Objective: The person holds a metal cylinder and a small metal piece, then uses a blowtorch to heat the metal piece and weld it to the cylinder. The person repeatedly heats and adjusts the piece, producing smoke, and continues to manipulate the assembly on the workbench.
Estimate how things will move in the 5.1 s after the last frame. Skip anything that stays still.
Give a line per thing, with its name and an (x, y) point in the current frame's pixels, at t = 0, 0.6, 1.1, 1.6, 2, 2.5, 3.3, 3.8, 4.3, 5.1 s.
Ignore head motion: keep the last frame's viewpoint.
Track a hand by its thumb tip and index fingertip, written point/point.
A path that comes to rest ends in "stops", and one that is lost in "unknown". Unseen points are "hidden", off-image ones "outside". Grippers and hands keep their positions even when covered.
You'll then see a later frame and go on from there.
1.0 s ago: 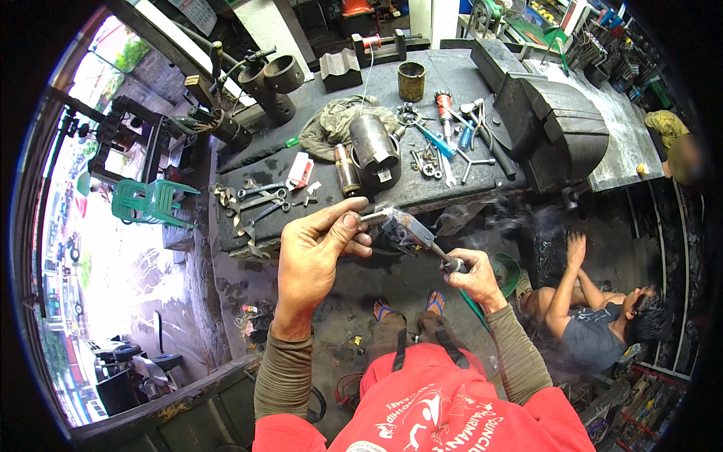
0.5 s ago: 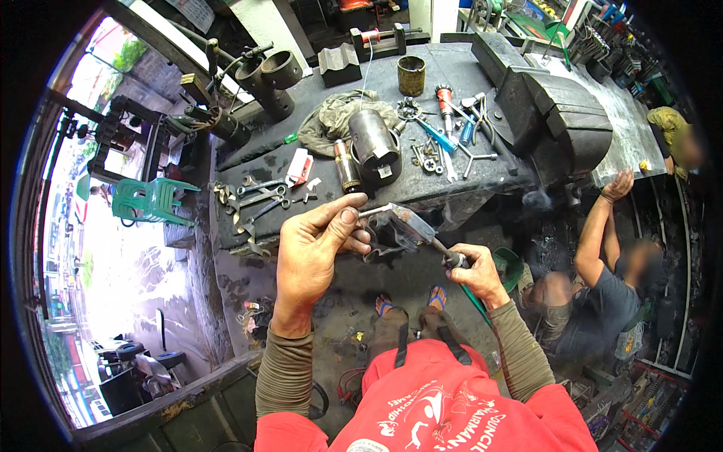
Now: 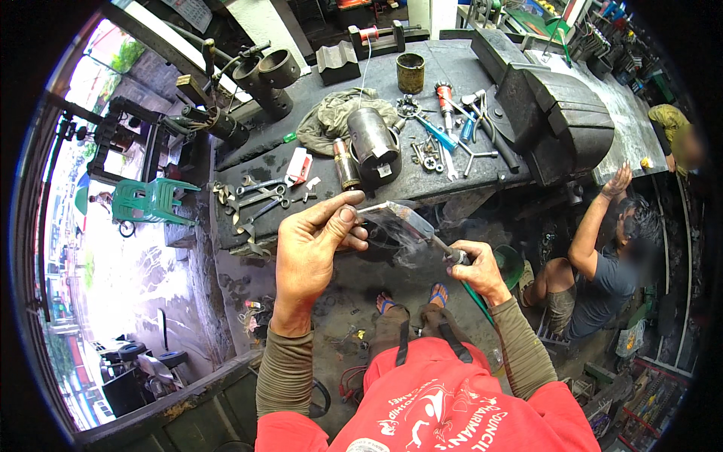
large soldering iron: (433, 237) (439, 242) (451, 239) (478, 228) (493, 220) (509, 213) (498, 208) (490, 181) (475, 163) (479, 154)
small metal piece with braided lead: (368, 210) (362, 202) (365, 233) (353, 217) (397, 190) (407, 180) stops
thin solder wire: (361, 98) (361, 98) (361, 98) (361, 98) (361, 98) (361, 98) (345, 214) (345, 179) (340, 159) (337, 154)
left hand: (350, 208)/(357, 194) (358, 231)/(352, 208) (358, 268)/(374, 244) (364, 231)/(354, 223) (405, 205)/(404, 199) (421, 199)/(416, 185) (359, 232)/(359, 222) (390, 202)/(384, 196) (389, 194)/(383, 189) (387, 189)/(381, 183)
right hand: (450, 272)/(446, 262) (454, 274)/(449, 264) (460, 275)/(456, 263) (492, 268)/(493, 256) (508, 253)/(510, 243) (523, 246)/(526, 236) (526, 229)/(534, 208) (536, 195)/(528, 164) (524, 177)/(511, 143) (531, 165)/(510, 132)

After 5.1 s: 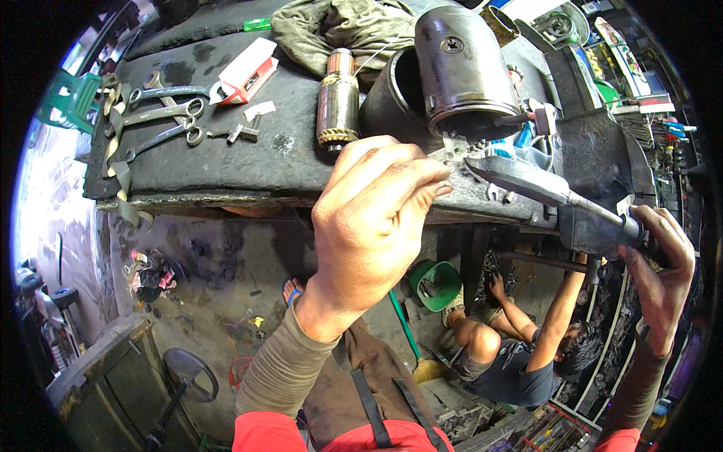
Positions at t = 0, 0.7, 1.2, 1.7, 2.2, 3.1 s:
large soldering iron: (568, 197) (575, 184) (567, 166) (566, 164) stops
thin solder wire: (364, 63) (364, 63) (368, 60) (366, 60) (365, 58) (238, 114)
left hand: (435, 185)/(435, 170) (421, 169)/(422, 154) (418, 161)/(433, 145) (421, 156)/(433, 141) (409, 156)/(426, 143) (446, 215)/(447, 170)
right hand: (630, 258)/(638, 210) (632, 252)/(647, 201) (632, 236)/(641, 192) (638, 234)/(649, 188) (647, 234)/(655, 190) (641, 229)/(651, 191)

